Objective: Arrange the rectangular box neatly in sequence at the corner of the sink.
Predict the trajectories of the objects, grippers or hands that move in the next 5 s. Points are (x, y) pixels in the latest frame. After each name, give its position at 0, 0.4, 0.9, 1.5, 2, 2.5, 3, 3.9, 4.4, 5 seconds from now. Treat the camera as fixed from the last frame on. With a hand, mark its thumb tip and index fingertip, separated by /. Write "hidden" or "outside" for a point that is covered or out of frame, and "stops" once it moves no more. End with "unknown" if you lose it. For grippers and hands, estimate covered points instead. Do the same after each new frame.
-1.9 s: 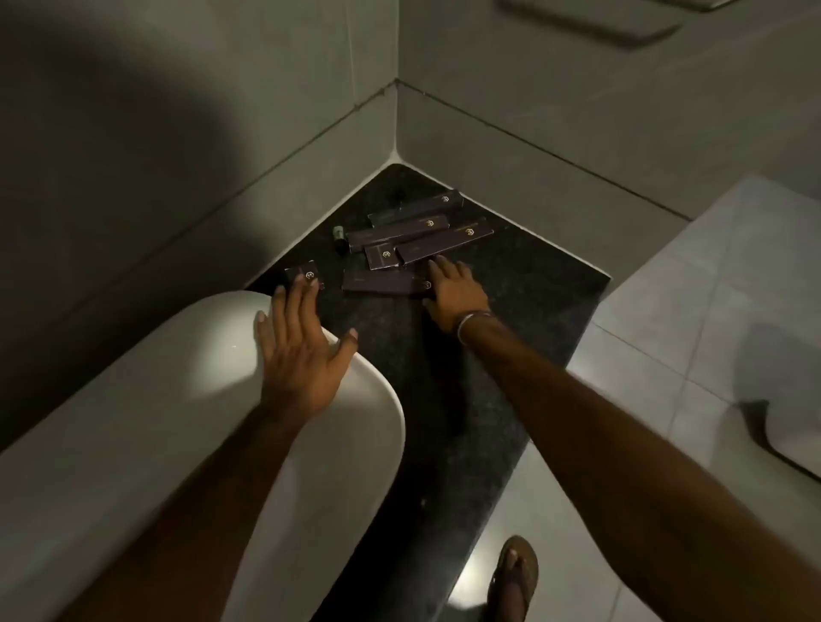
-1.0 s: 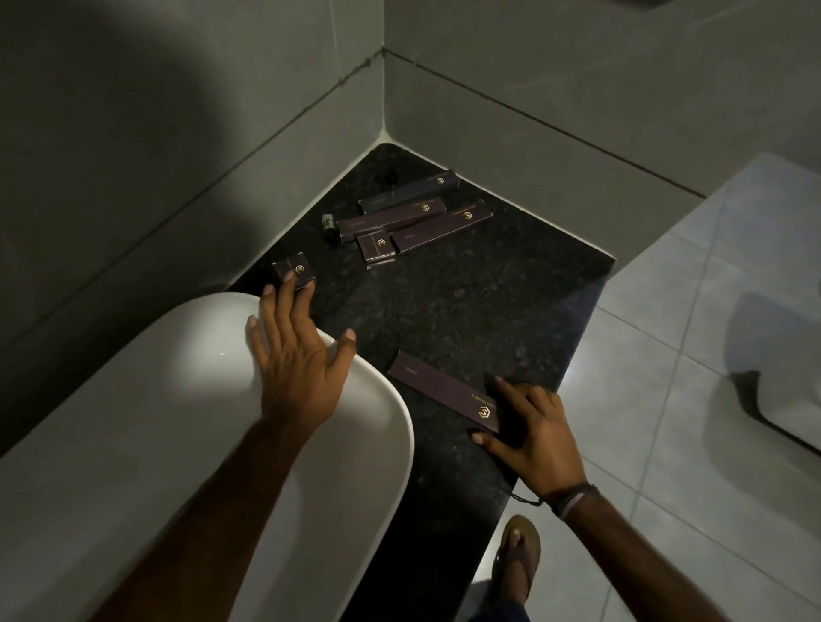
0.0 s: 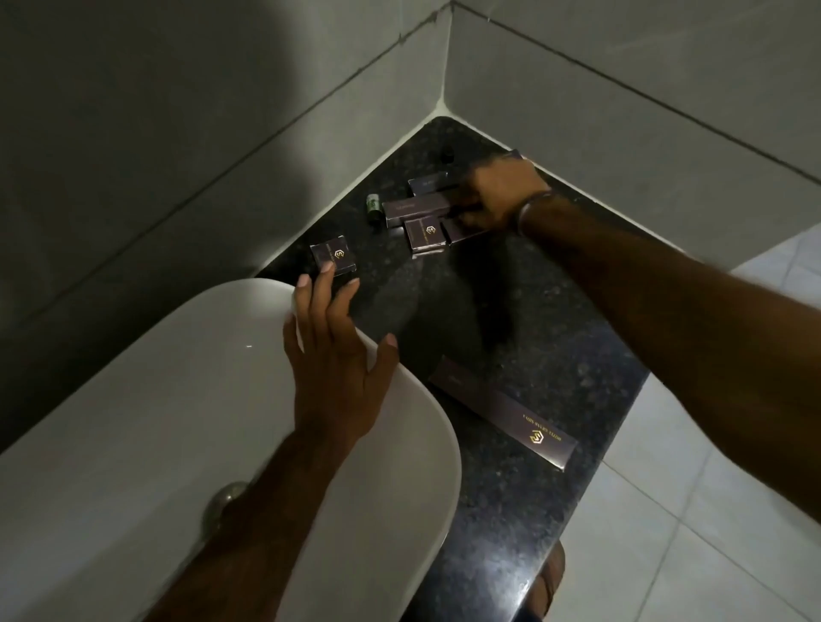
flat long maroon box: (488, 218) (528, 286) (528, 365) stops
thick long maroon box: (436, 205) (436, 205) (436, 205) (436, 205) (512, 234) (541, 257) (541, 257) (560, 307) (556, 308) (563, 307)
small square maroon box: (425, 233) (425, 233) (425, 233) (425, 233) (446, 261) stops
right hand: (462, 215)/(472, 192) (513, 296)/(505, 260) (506, 368)/(505, 325) (473, 234)/(471, 196) (535, 265)/(525, 230) (544, 395)/(556, 362) (548, 358)/(580, 317) (582, 335)/(584, 307) (578, 336)/(578, 308) (489, 192)/(492, 158)

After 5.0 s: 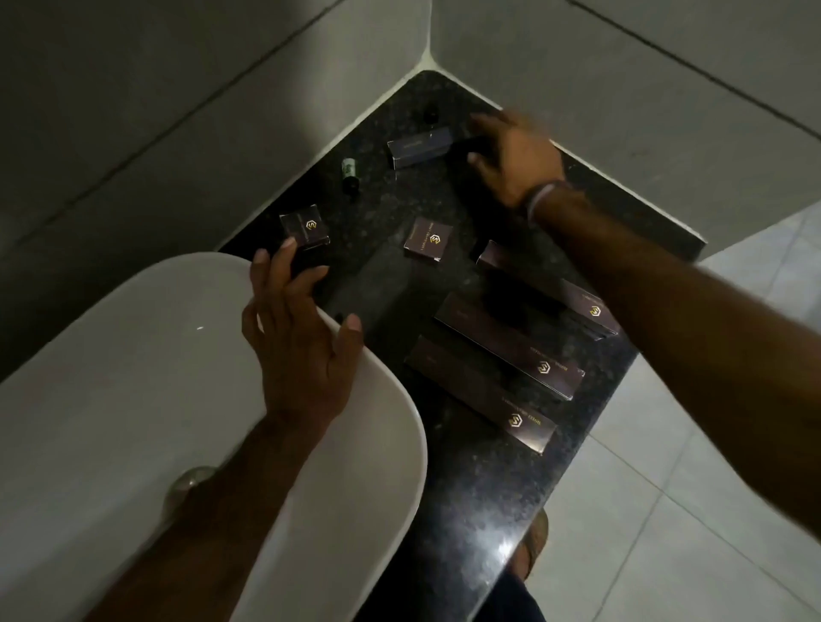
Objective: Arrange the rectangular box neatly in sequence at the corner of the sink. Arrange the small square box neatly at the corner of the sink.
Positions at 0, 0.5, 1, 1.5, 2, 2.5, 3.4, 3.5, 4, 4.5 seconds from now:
long dark blue box: (448, 141) (540, 195) (576, 253) (567, 250) stops
small square maroon box: (304, 227) (304, 227) (304, 227) (304, 227) (304, 227) (313, 224) (371, 307) (365, 312) stops
small square maroon box: (427, 239) (427, 239) (427, 239) (427, 239) (427, 239) (427, 239) (427, 239) (427, 239) (420, 239) (394, 267)
right hand: (473, 157)/(478, 117) (558, 211)/(558, 185) (590, 277)/(595, 250) (578, 243)/(605, 209) (379, 260)/(380, 221) (298, 229)/(301, 206) (347, 313)/(369, 281) (344, 291)/(376, 264) (423, 249)/(427, 213) (389, 275)/(406, 240)

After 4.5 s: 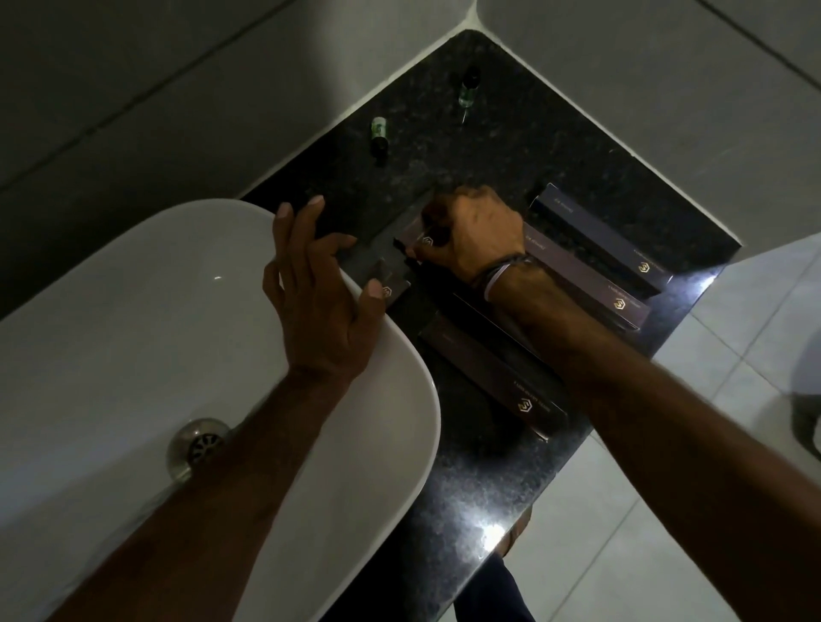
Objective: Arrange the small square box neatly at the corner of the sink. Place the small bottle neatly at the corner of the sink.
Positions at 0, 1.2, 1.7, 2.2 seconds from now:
small green-labelled bottle: (378, 133) hidden (480, 203) (464, 196)

